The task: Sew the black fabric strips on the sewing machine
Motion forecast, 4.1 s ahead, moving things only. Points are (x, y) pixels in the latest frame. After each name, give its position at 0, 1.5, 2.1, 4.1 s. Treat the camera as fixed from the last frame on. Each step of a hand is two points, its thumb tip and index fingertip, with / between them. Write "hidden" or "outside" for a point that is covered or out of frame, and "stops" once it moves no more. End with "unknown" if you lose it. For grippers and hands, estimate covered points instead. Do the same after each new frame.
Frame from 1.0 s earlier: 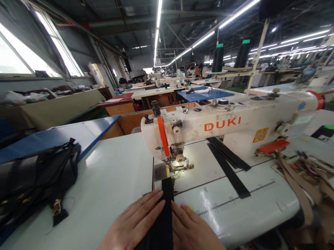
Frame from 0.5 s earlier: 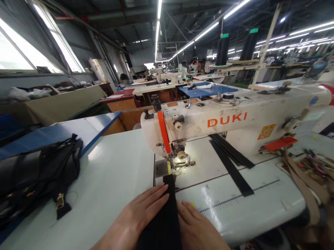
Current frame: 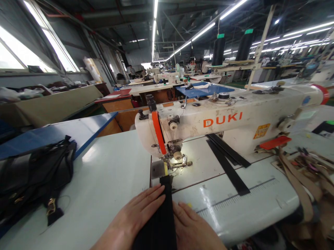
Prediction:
black zippered fabric panel: (147, 235) (150, 243) (152, 241) (156, 225)
black fabric strip: (168, 219) (172, 230) (173, 227) (165, 215)
left hand: (152, 213)/(168, 198) (154, 218)/(171, 201) (160, 219)/(172, 196) outside
right hand: (165, 234)/(152, 219) (175, 207)/(169, 205) (172, 203)/(167, 201) (134, 213)/(132, 204)

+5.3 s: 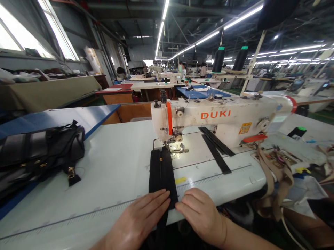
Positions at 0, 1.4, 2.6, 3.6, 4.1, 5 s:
black zippered fabric panel: (158, 179) (157, 189) (159, 182) (159, 189) (158, 193) (152, 217)
black fabric strip: (170, 178) (170, 180) (165, 174) (164, 179) (164, 180) (167, 205)
left hand: (158, 219)/(175, 203) (167, 164)/(169, 156) (162, 180)/(169, 161) (161, 174)/(166, 163) (163, 173)/(166, 162) (166, 171)/(168, 162)
right hand: (181, 209)/(175, 210) (179, 205)/(174, 206) (165, 193)/(163, 188) (165, 191)/(162, 185) (166, 191)/(164, 185) (173, 209)/(166, 189)

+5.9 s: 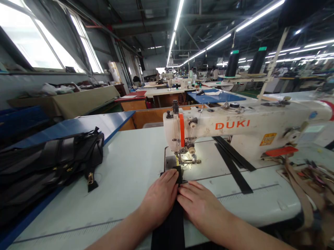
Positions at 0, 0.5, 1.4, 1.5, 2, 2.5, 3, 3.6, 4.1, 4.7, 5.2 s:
black zippered fabric panel: (163, 231) (170, 219) (172, 202) (172, 202) (170, 203) (171, 206) (171, 193) stops
black fabric strip: (178, 217) (179, 209) (182, 196) (182, 196) (183, 198) (184, 196) (184, 192) (184, 191) stops
left hand: (175, 184)/(180, 174) (173, 184)/(179, 176) (176, 171)/(181, 167) (176, 171)/(181, 168) (177, 170)/(182, 167) (175, 180)/(181, 171) (162, 243)/(189, 217) (169, 232)/(191, 220) (163, 238)/(190, 221) (176, 238)/(189, 223) unknown
right hand: (179, 205)/(175, 201) (178, 200)/(175, 192) (181, 182)/(178, 179) (181, 182)/(179, 178) (182, 179)/(180, 177) (184, 178)/(181, 179) (198, 204)/(188, 201) (200, 234)/(193, 232) (202, 229)/(193, 229) (199, 225)/(192, 228) (196, 221)/(191, 224)

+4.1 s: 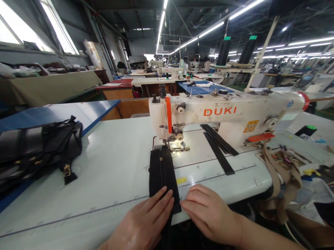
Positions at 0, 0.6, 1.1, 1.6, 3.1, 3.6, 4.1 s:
black zippered fabric panel: (158, 178) (158, 179) (158, 178) (158, 160) (143, 183) (136, 194) (126, 211)
black fabric strip: (171, 177) (170, 178) (169, 177) (168, 162) (154, 178) hidden hidden
left hand: (149, 222)/(176, 204) (163, 220)/(176, 206) unknown
right hand: (187, 210)/(179, 210) (185, 206)/(178, 210) (181, 203)/(177, 207) (174, 181)/(175, 182) (160, 189)/(161, 200) (197, 162)/(194, 168) (221, 159)/(216, 156)

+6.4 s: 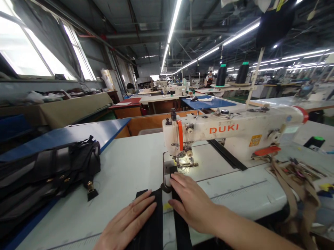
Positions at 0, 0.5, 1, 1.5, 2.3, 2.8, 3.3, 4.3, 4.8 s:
black zippered fabric panel: (149, 229) (164, 218) (166, 213) (166, 213) (166, 214) (169, 214) (171, 208) (172, 193) (171, 194)
black fabric strip: (180, 219) (183, 204) (184, 196) (184, 196) (184, 197) (183, 200) (182, 194) (182, 180) (183, 186)
left hand: (139, 221)/(157, 204) (166, 206)/(181, 195) (167, 202)/(179, 193) (164, 202)/(178, 192) (165, 201)/(178, 192) (167, 211)/(180, 190) (171, 201)/(183, 184) (170, 183)/(180, 171) (170, 182)/(180, 171)
right hand: (167, 205)/(166, 189) (175, 220)/(167, 197) (181, 219)/(170, 207) (180, 223)/(170, 214) (188, 226)/(177, 221) (181, 199)/(177, 195) (181, 194)/(177, 190) (181, 178)/(178, 177) (181, 178)/(179, 178)

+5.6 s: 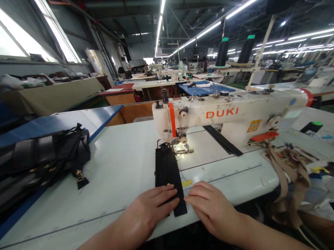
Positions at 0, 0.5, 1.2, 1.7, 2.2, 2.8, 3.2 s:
left hand: (164, 209)/(181, 203) (151, 214)/(179, 204) (170, 214)/(184, 204) (174, 204)/(184, 199) (159, 155)/(160, 151) (172, 219)/(183, 207) (171, 221)/(182, 208)
right hand: (193, 203)/(184, 205) (195, 219)/(184, 218) (197, 207)/(187, 209) (190, 208)/(183, 209) (191, 210)/(183, 209) (194, 204)/(185, 208) (192, 208)/(184, 211)

